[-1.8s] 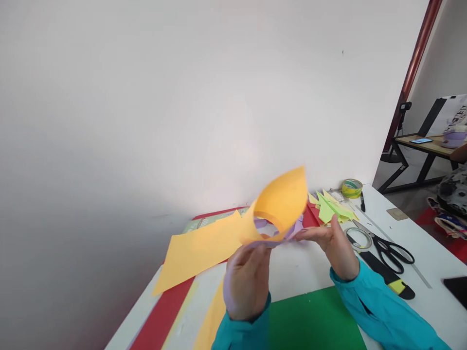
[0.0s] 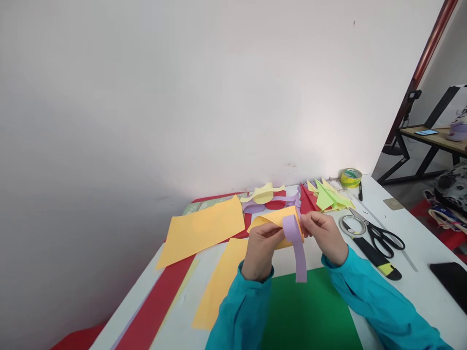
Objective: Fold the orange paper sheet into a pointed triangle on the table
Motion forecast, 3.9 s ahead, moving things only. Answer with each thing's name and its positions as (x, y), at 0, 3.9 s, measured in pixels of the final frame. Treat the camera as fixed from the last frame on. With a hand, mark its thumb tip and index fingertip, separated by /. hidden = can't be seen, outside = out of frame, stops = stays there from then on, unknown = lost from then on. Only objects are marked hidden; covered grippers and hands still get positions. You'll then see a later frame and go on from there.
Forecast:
left hand: (294, 230)/(291, 228) (289, 250)/(279, 247)
right hand: (300, 216)/(302, 232) (315, 229)/(281, 261)

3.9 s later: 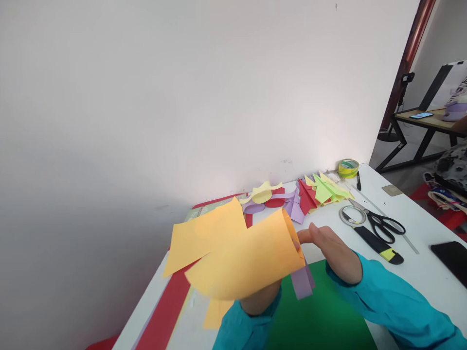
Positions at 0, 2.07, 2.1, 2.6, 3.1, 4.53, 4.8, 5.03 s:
left hand: (287, 246)/(278, 244) (264, 237)/(258, 238) (263, 232)/(259, 235) (270, 216)/(271, 210) (267, 220)/(264, 214) (268, 220)/(274, 220) (249, 222)/(260, 212) (265, 220)/(286, 209)
right hand: (310, 222)/(279, 258) (330, 201)/(306, 247) (331, 202)/(307, 247) (333, 196)/(301, 218) (332, 193)/(302, 213) (293, 218)/(293, 215) (295, 214)/(294, 206) (294, 224)/(294, 221)

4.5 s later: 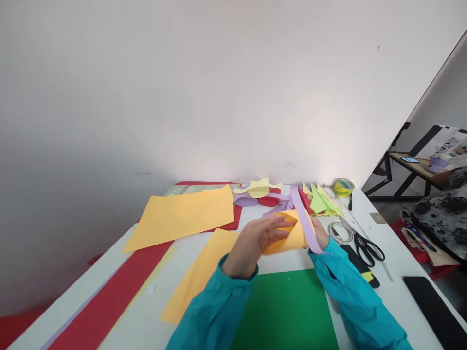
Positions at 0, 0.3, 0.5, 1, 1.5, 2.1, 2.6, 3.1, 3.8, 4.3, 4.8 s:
left hand: (274, 215)/(280, 218) (248, 215)/(263, 207) (262, 217)/(285, 211) (271, 217)/(285, 217) (259, 210)/(282, 211) (264, 204)/(282, 199) (269, 198)/(290, 195) (271, 203)/(290, 201) (268, 215)/(286, 214) (257, 221)/(272, 216) (260, 222)/(269, 219)
right hand: (294, 221)/(291, 218) (296, 217)/(293, 210) (289, 228)/(288, 225) (293, 240)/(291, 255) (306, 231)/(295, 254) (305, 230)/(294, 252) (304, 230)/(294, 252) (304, 229)/(293, 252) (305, 229)/(294, 253) (308, 231)/(295, 254) (322, 235)/(297, 240)

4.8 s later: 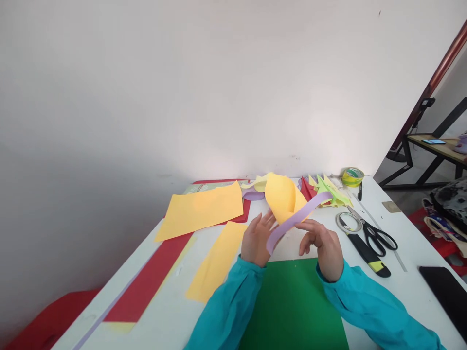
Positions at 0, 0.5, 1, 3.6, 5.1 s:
left hand: (262, 213)/(271, 211) (285, 238)/(283, 240) (285, 221)/(278, 230) (281, 222)/(280, 219) (289, 226)/(291, 221)
right hand: (320, 224)/(296, 229) (295, 249)/(283, 258) (316, 219)/(303, 238) (323, 206)/(302, 232) (316, 211)/(300, 249)

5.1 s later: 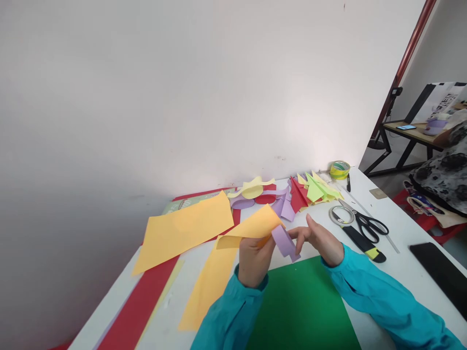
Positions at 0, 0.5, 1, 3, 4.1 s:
left hand: (282, 231)/(284, 226) (288, 239)/(295, 230) (289, 261)/(294, 250) unknown
right hand: (309, 212)/(297, 253) (307, 214)/(285, 248) (310, 209)/(291, 243) (312, 205)/(292, 236) (310, 206)/(295, 236)

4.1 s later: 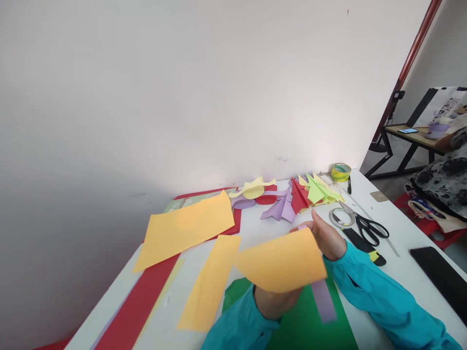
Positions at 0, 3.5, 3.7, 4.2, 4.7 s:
right hand: (311, 207)/(295, 237) (310, 224)/(284, 257) (310, 219)/(287, 256) (311, 213)/(294, 253) (309, 218)/(291, 259)

